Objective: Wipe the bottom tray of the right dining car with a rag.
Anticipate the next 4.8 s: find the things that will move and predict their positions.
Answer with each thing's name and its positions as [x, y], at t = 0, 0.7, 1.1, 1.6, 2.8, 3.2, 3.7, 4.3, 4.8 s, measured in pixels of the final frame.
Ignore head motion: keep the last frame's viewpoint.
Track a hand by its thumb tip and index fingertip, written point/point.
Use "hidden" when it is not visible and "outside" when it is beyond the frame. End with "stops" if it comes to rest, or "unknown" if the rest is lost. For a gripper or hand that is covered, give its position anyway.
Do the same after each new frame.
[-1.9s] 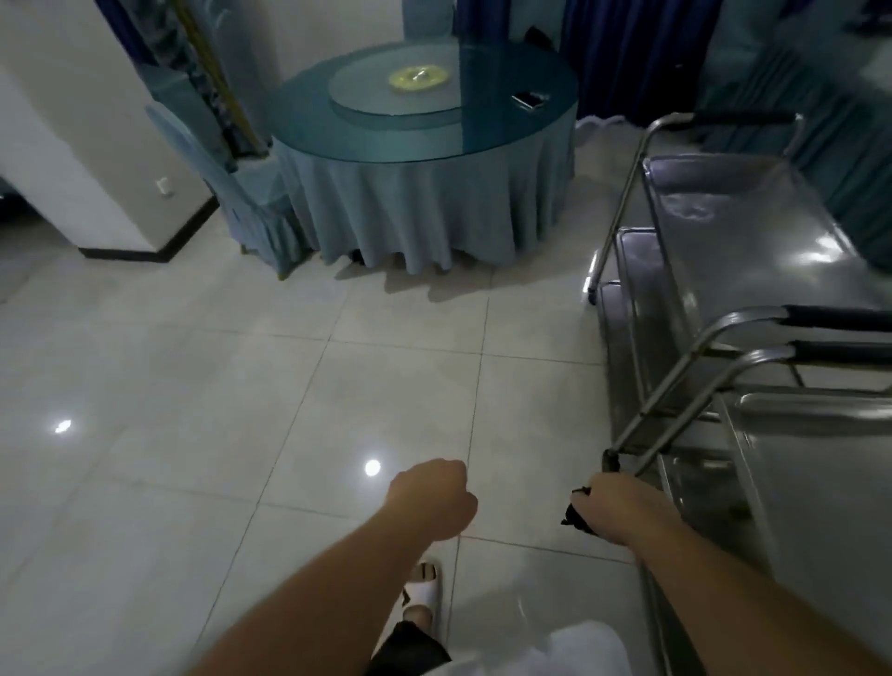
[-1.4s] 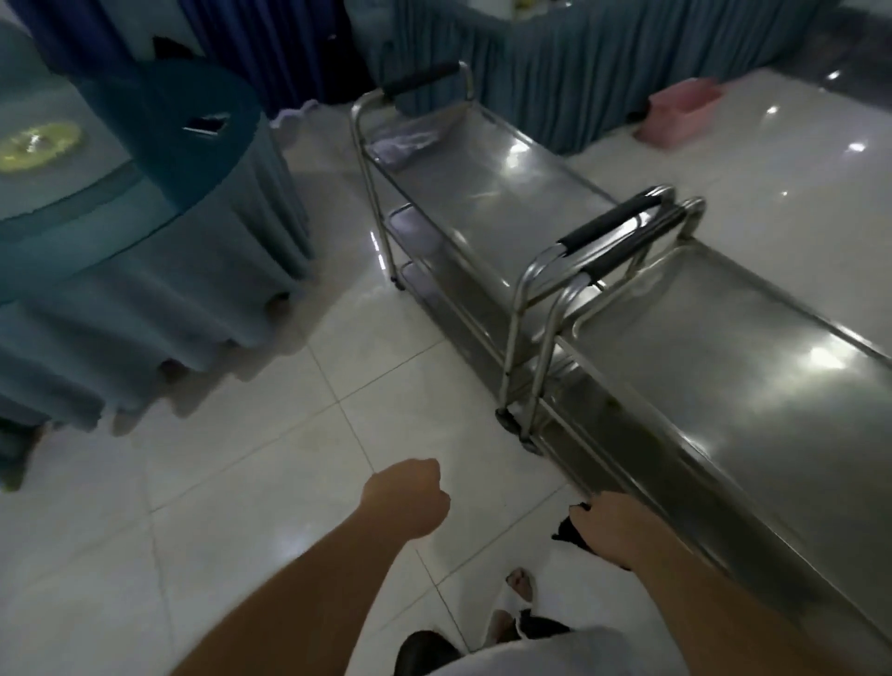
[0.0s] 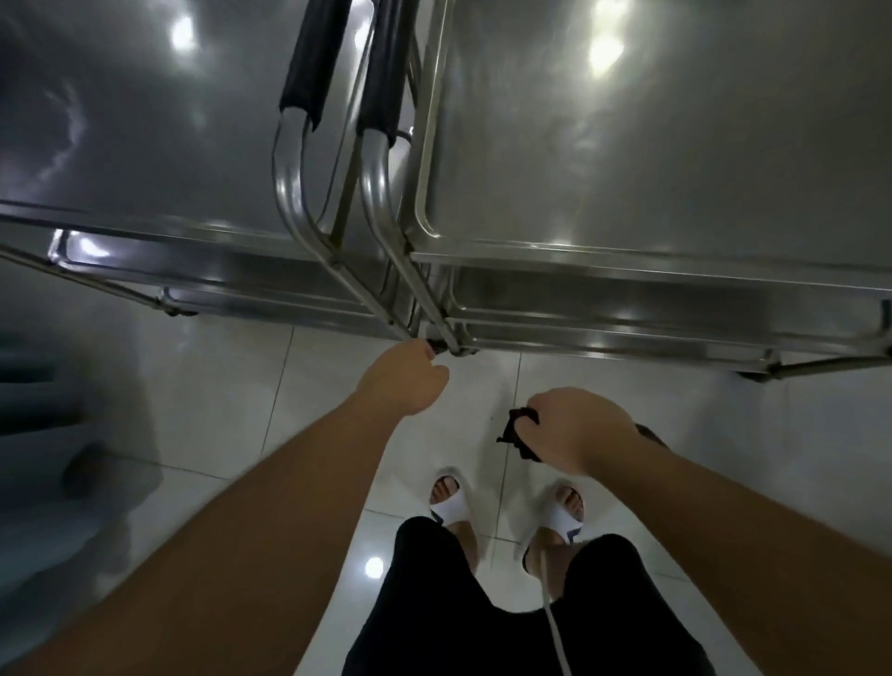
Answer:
black rag: [520, 432] [454, 294] [501, 279] [478, 264] [461, 246] [596, 239] [458, 236] [501, 235] [548, 286]
left hand: [441, 366]/[430, 352] [436, 274]/[435, 279] [437, 279]/[435, 291] stops
right hand: [517, 413]/[536, 434] [460, 287]/[468, 287] [498, 295]/[495, 277] [471, 275]/[469, 253] [444, 264]/[433, 256] [596, 253]/[599, 233] [453, 257]/[443, 239] [491, 251]/[489, 231] [548, 307]/[541, 283]

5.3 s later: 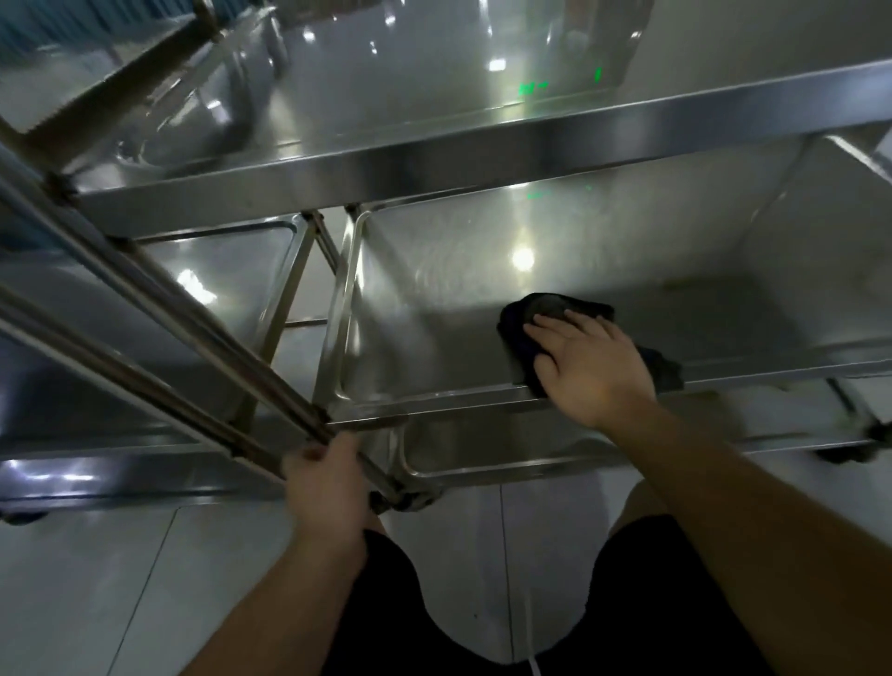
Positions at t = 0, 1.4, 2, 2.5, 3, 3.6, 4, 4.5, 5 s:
black rag: [546, 323] [581, 229] outside [701, 278] [827, 302] outside [753, 200] [638, 280] [641, 319]
left hand: [358, 429]/[343, 438] [549, 338]/[527, 306] [547, 344]/[526, 316] [547, 343]/[529, 314] [547, 343]/[528, 312] [551, 341]/[531, 310] [549, 341]/[529, 309] [553, 342]/[531, 308] [547, 344]/[521, 306]
right hand: [540, 352]/[526, 327] [568, 250]/[559, 239] [875, 217]/[881, 204] [711, 309]/[682, 279] [812, 329]/[811, 310] outside [735, 211]/[740, 200] [635, 306]/[616, 281] [634, 340]/[633, 322]

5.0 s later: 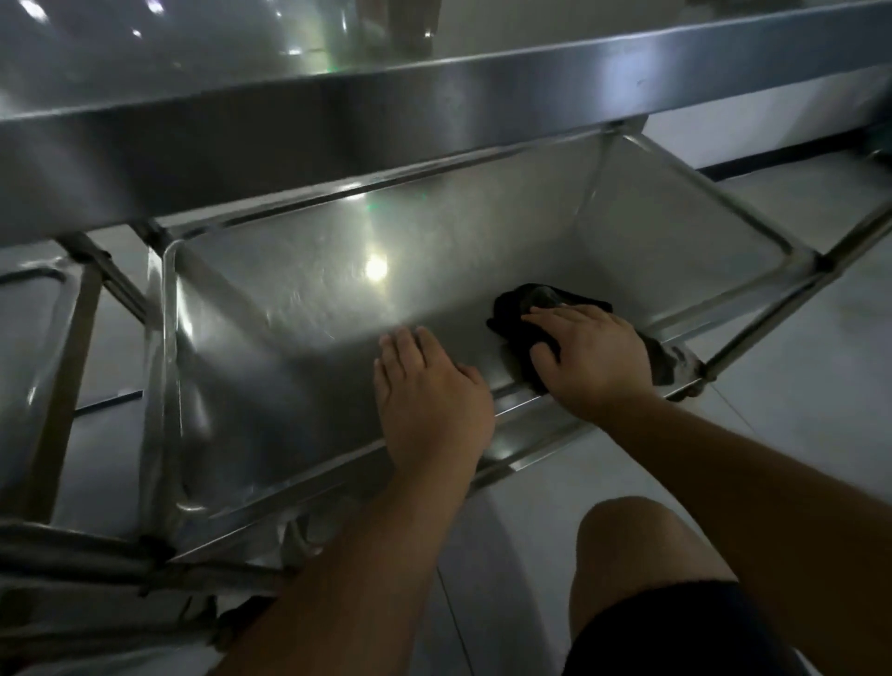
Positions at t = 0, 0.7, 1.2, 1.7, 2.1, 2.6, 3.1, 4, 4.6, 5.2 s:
black rag: [537, 315] [543, 322] [524, 381] [520, 566] [400, 545] [267, 517] [383, 478] [449, 379] [273, 492] [331, 509]
left hand: [453, 363]/[412, 325] [455, 360]/[414, 321] [468, 378]/[437, 347] [430, 589]/[423, 532] [367, 608]/[351, 563] [290, 609]/[271, 623] [277, 555]/[283, 566] [275, 556]/[276, 571] [278, 553]/[278, 570] [274, 553]/[283, 569]
right hand: [538, 339]/[527, 319] [538, 342]/[530, 324] [543, 380]/[532, 363] [546, 551]/[550, 557] [397, 527]/[414, 539] [277, 503]/[281, 520] [392, 496]/[385, 474] [443, 393]/[452, 382] [277, 514]/[260, 509] [337, 535]/[318, 513]

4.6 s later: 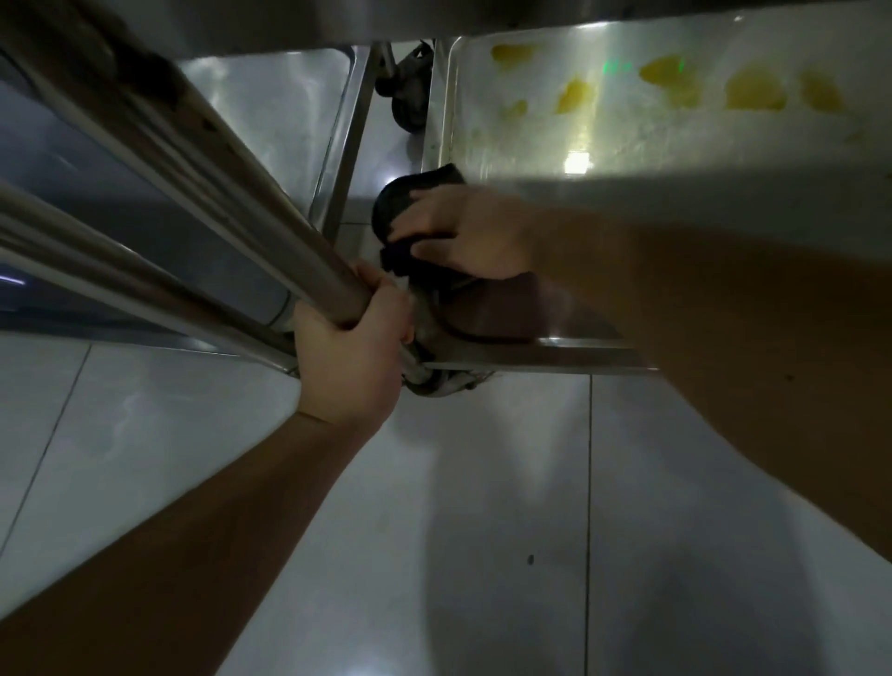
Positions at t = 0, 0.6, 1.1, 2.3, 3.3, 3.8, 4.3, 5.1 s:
black rag: [415, 220] [492, 277] [465, 286] outside outside outside outside outside
left hand: [398, 290]/[391, 307] [393, 287]/[399, 308] [389, 305]/[402, 315] [717, 329]/[726, 316] [747, 322]/[694, 272] [749, 318]/[705, 258] [798, 307]/[751, 250] outside
right hand: [411, 250]/[391, 240] [491, 316]/[468, 277] [455, 325]/[435, 294] outside outside outside outside outside

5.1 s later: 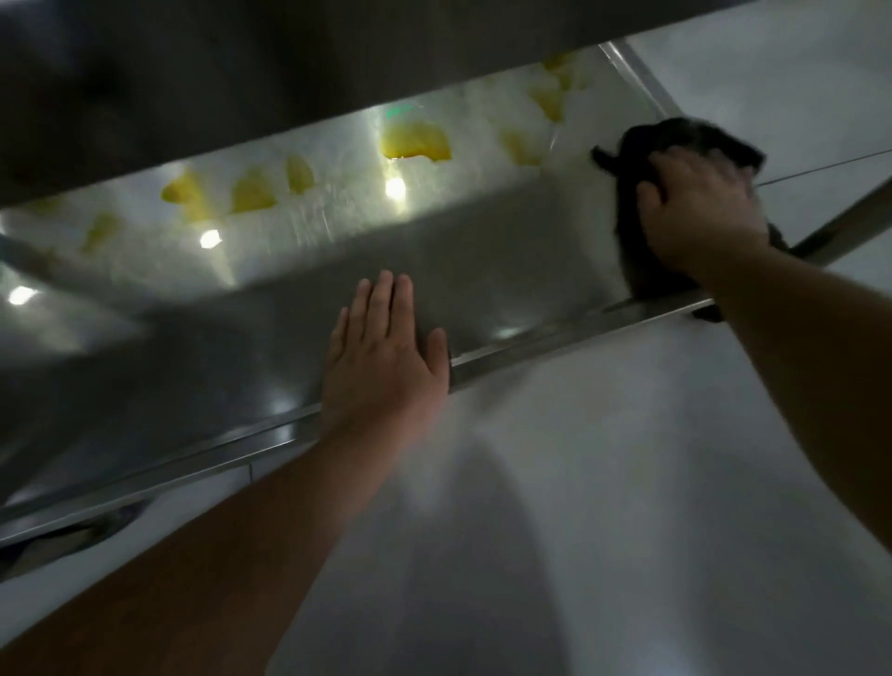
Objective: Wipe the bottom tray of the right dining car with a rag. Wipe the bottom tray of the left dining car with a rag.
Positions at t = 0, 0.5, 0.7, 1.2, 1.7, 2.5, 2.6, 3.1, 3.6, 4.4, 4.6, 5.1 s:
black rag: [676, 164] [448, 199] [641, 144] [526, 239] [265, 260] [124, 288] [5, 341] [123, 411] outside hidden hidden hidden
left hand: [432, 327]/[395, 273] [430, 327]/[391, 276] [430, 328]/[392, 277] [430, 325]/[398, 270] [109, 439]/[78, 403] [38, 477]/outside [40, 480]/outside [19, 484]/outside outside unknown
right hand: [640, 185]/[654, 157] [445, 234]/[431, 204] [613, 171]/[622, 145] [511, 275]/[512, 236] [229, 308]/[242, 261] [80, 332]/[112, 284] outside [113, 469]/[141, 429] outside unknown

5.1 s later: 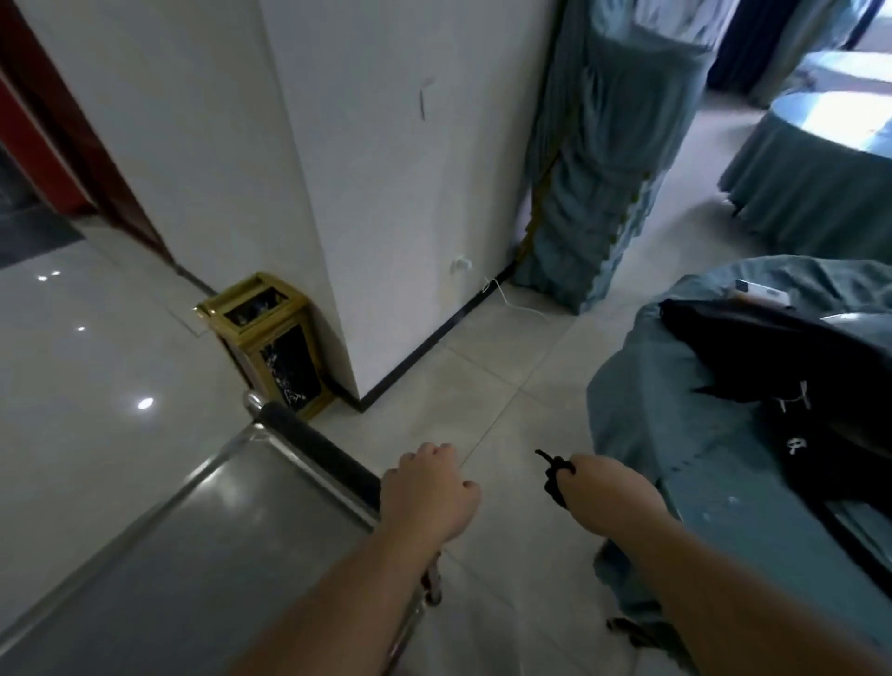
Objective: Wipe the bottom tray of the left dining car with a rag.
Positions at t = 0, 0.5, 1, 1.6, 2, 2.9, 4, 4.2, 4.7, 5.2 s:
black rag: [557, 478] [561, 354] [501, 288] [366, 253] [254, 252] [31, 312] outside [33, 449] [63, 467] [155, 475]
left hand: [468, 478]/[456, 459] [494, 350]/[479, 341] [445, 302]/[427, 303] [327, 287]/[312, 294] [239, 294]/[218, 311] [47, 372]/[24, 401] [94, 416]/[117, 433] [127, 407]/[150, 417] [152, 393]/[175, 395] [214, 418]/[230, 424]
right hand: [567, 466]/[574, 489] [570, 344]/[572, 351] [498, 278]/[508, 288] [358, 246]/[372, 250] [249, 244]/[263, 250] [29, 307]/[41, 299] outside [29, 451]/[18, 454] [59, 469]/[47, 474] [162, 479]/[142, 479]

